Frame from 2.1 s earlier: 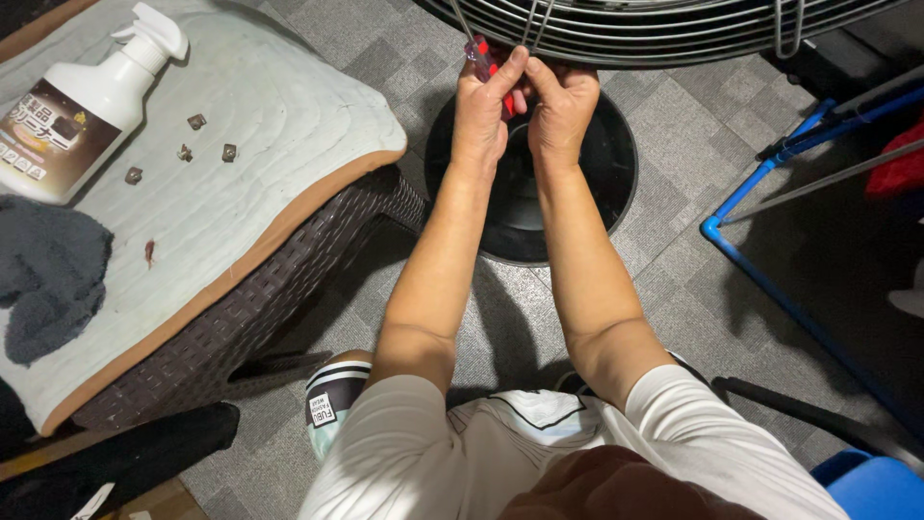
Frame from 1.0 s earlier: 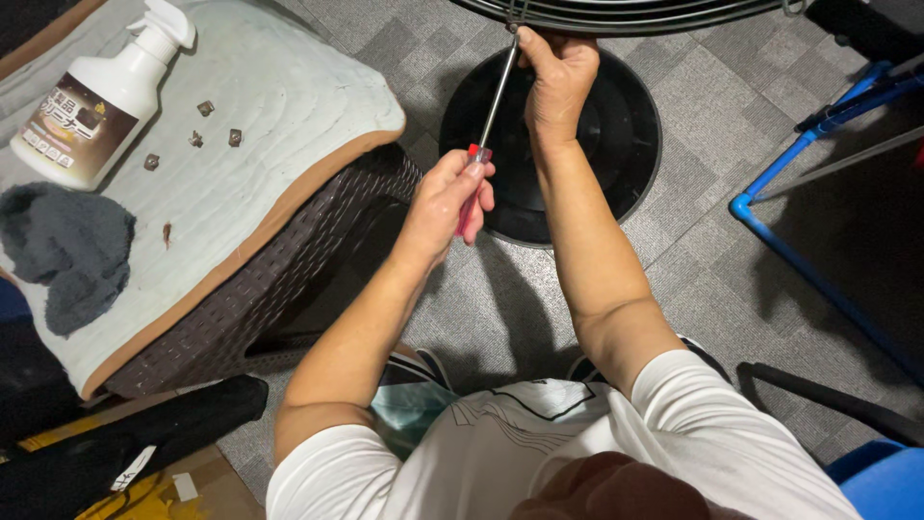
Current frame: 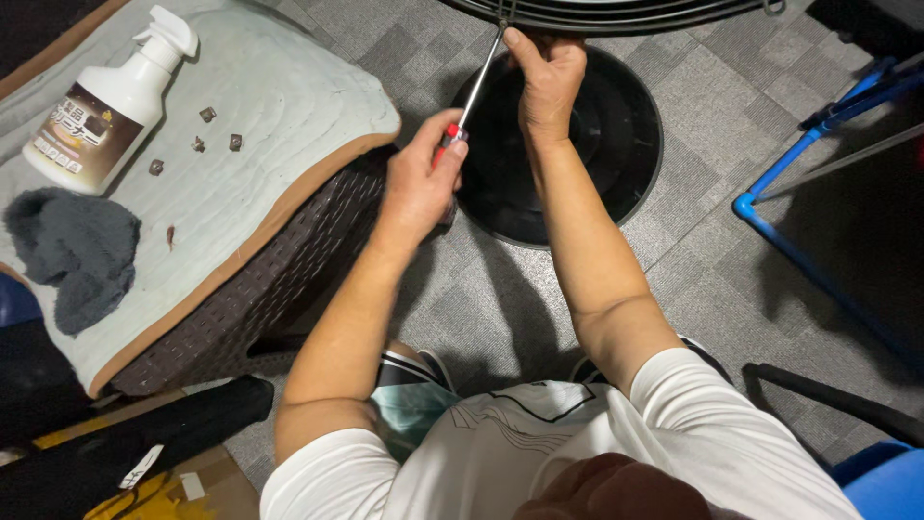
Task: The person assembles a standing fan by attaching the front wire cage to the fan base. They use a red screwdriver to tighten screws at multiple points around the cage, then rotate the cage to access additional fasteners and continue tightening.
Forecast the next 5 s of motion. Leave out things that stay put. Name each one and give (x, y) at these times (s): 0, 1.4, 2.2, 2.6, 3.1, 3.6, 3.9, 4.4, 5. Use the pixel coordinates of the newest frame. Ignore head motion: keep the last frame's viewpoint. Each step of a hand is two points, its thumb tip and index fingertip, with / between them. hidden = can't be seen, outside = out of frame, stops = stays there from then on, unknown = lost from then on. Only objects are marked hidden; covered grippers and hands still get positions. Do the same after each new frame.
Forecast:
red-handled screwdriver: (459, 126) (463, 124) (463, 95) (464, 90) (463, 116) (460, 116) (465, 118) (463, 120) (478, 130)
standing fan with round wire cage: (621, 13) (635, 19) (628, 14) (630, 13) (630, 13) (646, 11) stops
left hand: (460, 124)/(454, 100) (461, 137)/(454, 90) (456, 130)/(456, 94) (460, 132)/(454, 101) (456, 137)/(466, 122) (458, 144)/(464, 119) (471, 152)/(460, 107) (466, 144)/(453, 103) (487, 156)/(476, 123)
right hand: (509, 35)/(515, 34) (527, 29)/(519, 30) (501, 38)/(516, 11) (500, 37)/(487, 39) (496, 37)/(485, 43) (527, 25)/(528, 13) (528, 25)/(538, 4) (529, 23)/(531, 7) (543, 33)/(535, 21)

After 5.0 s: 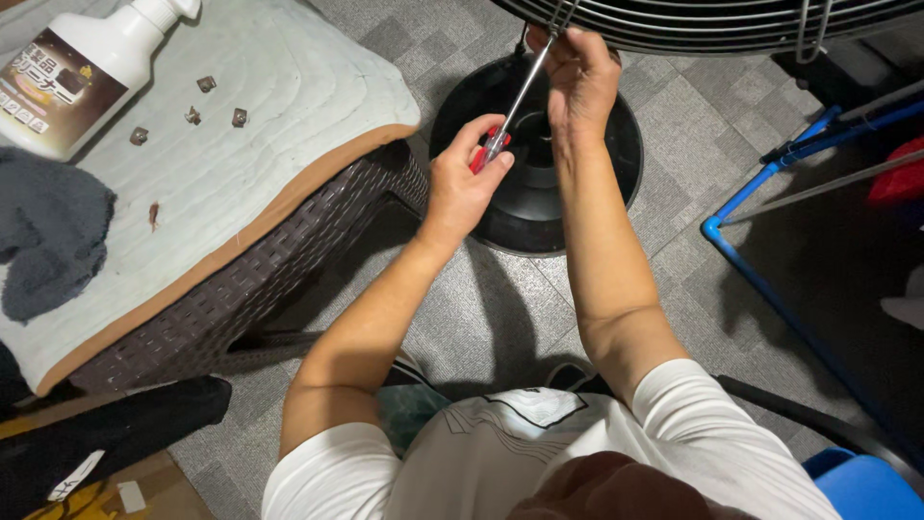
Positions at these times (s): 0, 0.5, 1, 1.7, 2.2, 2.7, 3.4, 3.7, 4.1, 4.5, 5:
red-handled screwdriver: (504, 127) (496, 122) (497, 114) (498, 102) (505, 103) (502, 101) (505, 106) (503, 95) (518, 75) (520, 105) (524, 106)
left hand: (510, 155)/(502, 119) (503, 152)/(493, 115) (499, 133)/(491, 94) (508, 119)/(497, 85) (512, 130)/(498, 89) (509, 123)/(500, 80) (516, 130)/(508, 86) (501, 112)/(507, 84) (508, 127)/(512, 75) (506, 133)/(511, 100) (525, 116)/(510, 73)
right hand: (578, 33)/(570, 19) (565, 19)/(567, 10) (565, 19)/(570, 6) (546, 30)/(559, 4) (531, 36)/(538, 16) (533, 34)/(545, 8) (538, 30)/(534, 19) (552, 21)/(547, 8) (551, 24)/(544, 16) (543, 26)/(537, 23) (551, 29)/(546, 20)

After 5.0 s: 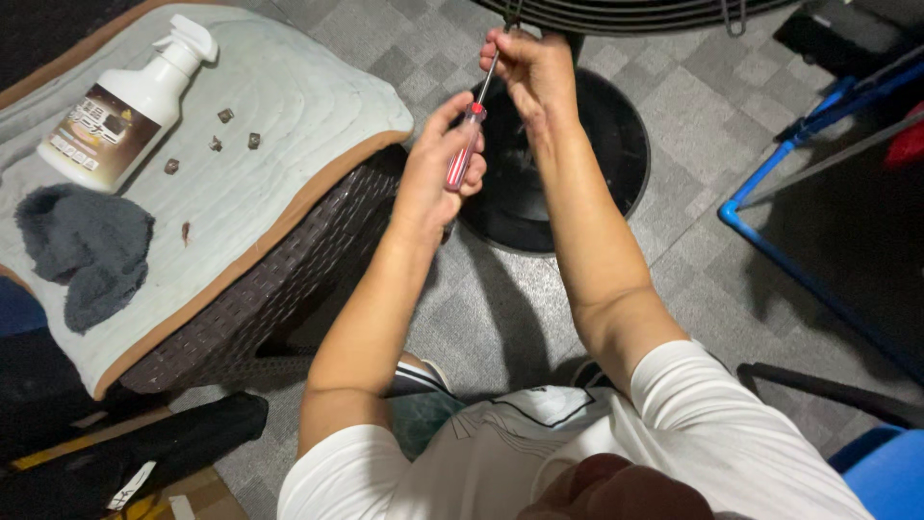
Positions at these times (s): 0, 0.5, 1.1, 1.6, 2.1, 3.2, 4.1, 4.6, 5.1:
red-handled screwdriver: (478, 103) (461, 109) (455, 109) (470, 91) (469, 122) (473, 99) (457, 119) stops
left hand: (479, 111)/(460, 74) (462, 133)/(456, 95) (462, 134)/(446, 93) (469, 129)/(466, 104) (469, 147)/(465, 117) (469, 147)/(463, 92) (467, 150)/(448, 102) stops
right hand: (503, 34)/(499, 27) (520, 26)/(509, 16) (501, 41)/(507, 18) (502, 38)/(502, 15) (493, 49)/(497, 31) (517, 30)/(511, 18) (511, 35)/(512, 22) (515, 34)/(514, 19) (526, 28)/(524, 20)

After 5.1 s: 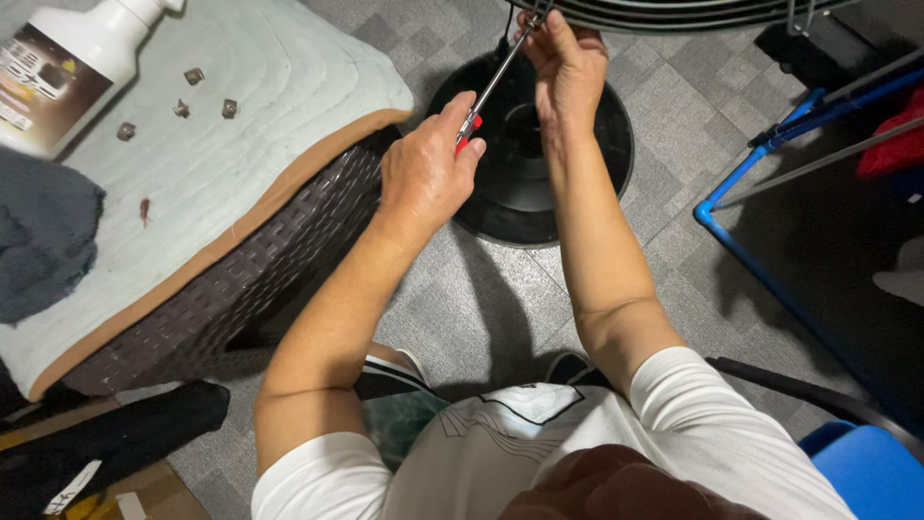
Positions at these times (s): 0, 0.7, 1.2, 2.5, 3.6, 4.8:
red-handled screwdriver: (474, 111) (462, 115) (454, 115) (471, 101) (503, 36) (488, 67)
standing fan with round wire cage: (671, 13) (663, 18) (658, 18) (654, 17) (644, 19) (639, 19)
left hand: (481, 144)/(467, 91) (469, 145)/(456, 94) (462, 143)/(448, 92) (479, 123)/(468, 80) (481, 69)/(479, 51) (485, 96)/(484, 51)
right hand: (555, 17)/(553, 8) (554, 12)/(545, 13) (550, 11)/(545, 9) (541, 6)/outside stops

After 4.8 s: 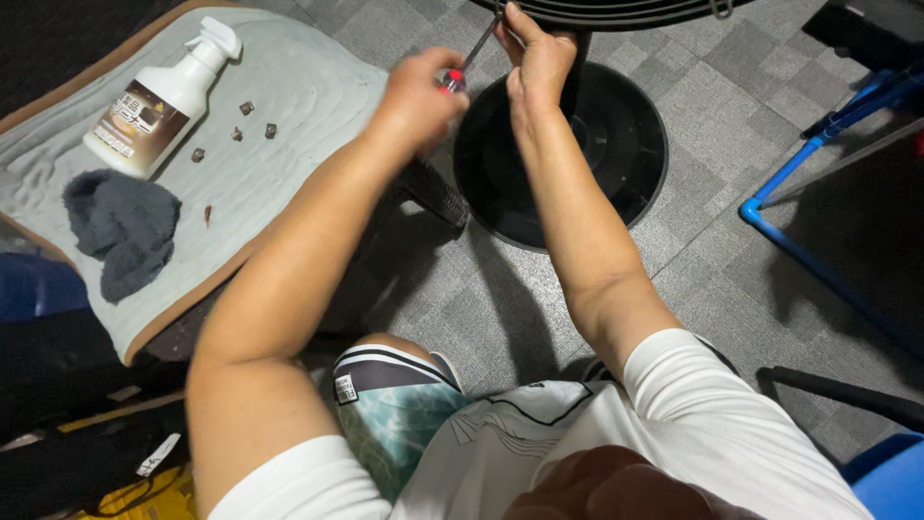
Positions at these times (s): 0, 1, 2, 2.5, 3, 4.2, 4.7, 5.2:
red-handled screwdriver: (461, 72) (468, 54) (454, 73) (467, 58) (462, 85) (456, 79) (469, 54) (320, 87)
standing fan with round wire cage: (606, 12) (604, 15) outside outside (608, 4) (604, 12) (608, 11) outside
left hand: (460, 98)/(457, 59) (451, 82)/(447, 66) (439, 86)/(438, 85) (450, 103)/(467, 44) (458, 107)/(459, 73) (459, 95)/(465, 42) (454, 102)/(461, 47) (330, 109)/(312, 89)

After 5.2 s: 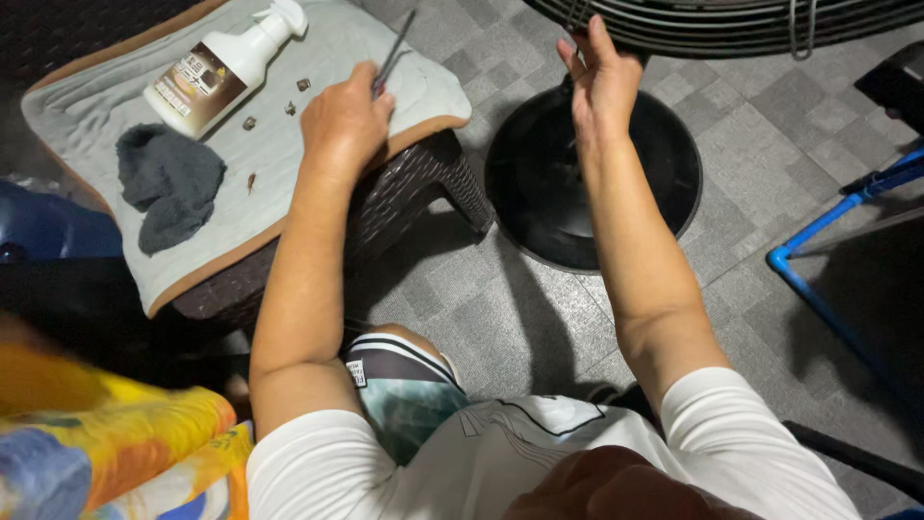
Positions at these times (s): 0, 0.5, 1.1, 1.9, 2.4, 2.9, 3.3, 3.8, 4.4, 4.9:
red-handled screwdriver: (383, 75) (360, 99) (358, 53) (400, 45) stops
standing fan with round wire cage: (707, 23) (706, 4) outside outside outside outside outside outside outside outside
left hand: (392, 98)/(377, 76) (363, 119)/(345, 109) (360, 96)/(353, 56) outside outside outside outside outside outside outside
right hand: (600, 24)/(597, 21) (599, 30)/(598, 22) (554, 46)/(551, 26) unknown

